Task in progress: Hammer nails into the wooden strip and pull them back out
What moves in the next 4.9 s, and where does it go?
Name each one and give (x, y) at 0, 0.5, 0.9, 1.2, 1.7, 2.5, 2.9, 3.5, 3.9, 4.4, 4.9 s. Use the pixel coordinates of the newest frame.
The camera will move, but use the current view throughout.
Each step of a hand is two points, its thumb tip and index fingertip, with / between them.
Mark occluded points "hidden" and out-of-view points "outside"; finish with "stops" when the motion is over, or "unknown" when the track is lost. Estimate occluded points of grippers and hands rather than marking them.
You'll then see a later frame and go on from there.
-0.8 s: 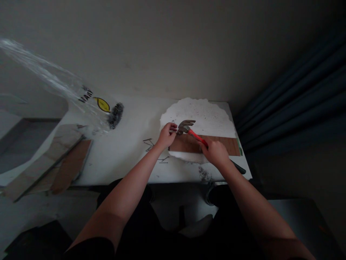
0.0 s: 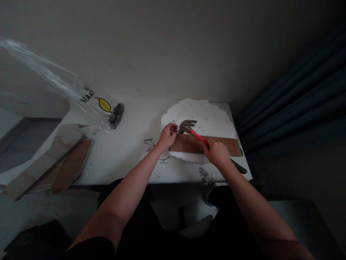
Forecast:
small metal nail: hidden hidden hidden hidden hidden hidden (158, 127) (181, 130) stops
left hand: (174, 133)/(177, 128) (174, 133)/(177, 128) (173, 133)/(177, 128) (171, 132)/(175, 126) (158, 135)/(158, 134) (162, 148)/(160, 146) (158, 129)/(159, 124) (180, 130)/(180, 127) (181, 132)/(181, 129) stops

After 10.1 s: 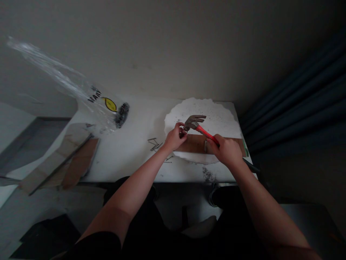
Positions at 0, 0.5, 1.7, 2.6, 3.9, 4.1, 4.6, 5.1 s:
left hand: (186, 136)/(184, 126) (186, 136)/(184, 126) (175, 132)/(177, 124) (177, 132)/(177, 124) (178, 131)/(176, 123) (178, 131)/(176, 123) (178, 131)/(176, 123) (183, 134)/(184, 133)

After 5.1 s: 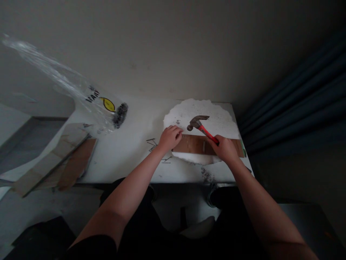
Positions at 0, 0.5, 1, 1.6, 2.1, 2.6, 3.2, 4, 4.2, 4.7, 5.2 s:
small metal nail: hidden hidden hidden hidden hidden hidden (176, 126) (187, 132) stops
left hand: (181, 134)/(183, 134) (188, 143)/(185, 141) (190, 144)/(186, 140) (160, 151)/(160, 148) (163, 147)/(162, 145) unknown

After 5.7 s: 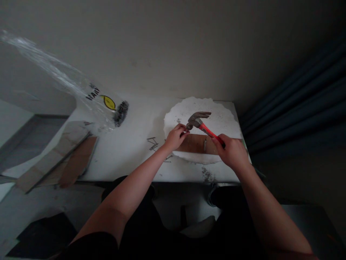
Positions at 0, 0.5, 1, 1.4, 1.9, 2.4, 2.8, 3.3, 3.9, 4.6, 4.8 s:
left hand: (188, 133)/(188, 133) (188, 133)/(188, 133) (188, 133)/(188, 134) (188, 133)/(188, 134) (188, 134)/(188, 134) (188, 134)/(188, 134) (188, 134)/(188, 134) (188, 134)/(188, 135) (181, 134)/(186, 129) stops

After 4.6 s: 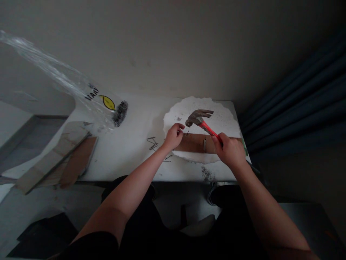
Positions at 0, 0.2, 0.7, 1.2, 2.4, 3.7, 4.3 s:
red-handled claw hammer: (210, 130) (206, 132) (208, 132) (208, 132) (204, 137) (207, 136) (212, 131)
left hand: (180, 133)/(184, 129) (180, 133)/(184, 128) (188, 135)/(187, 133) (188, 134)/(187, 134) (178, 133)/(183, 128) (179, 132)/(183, 128) (165, 119)/(165, 116)

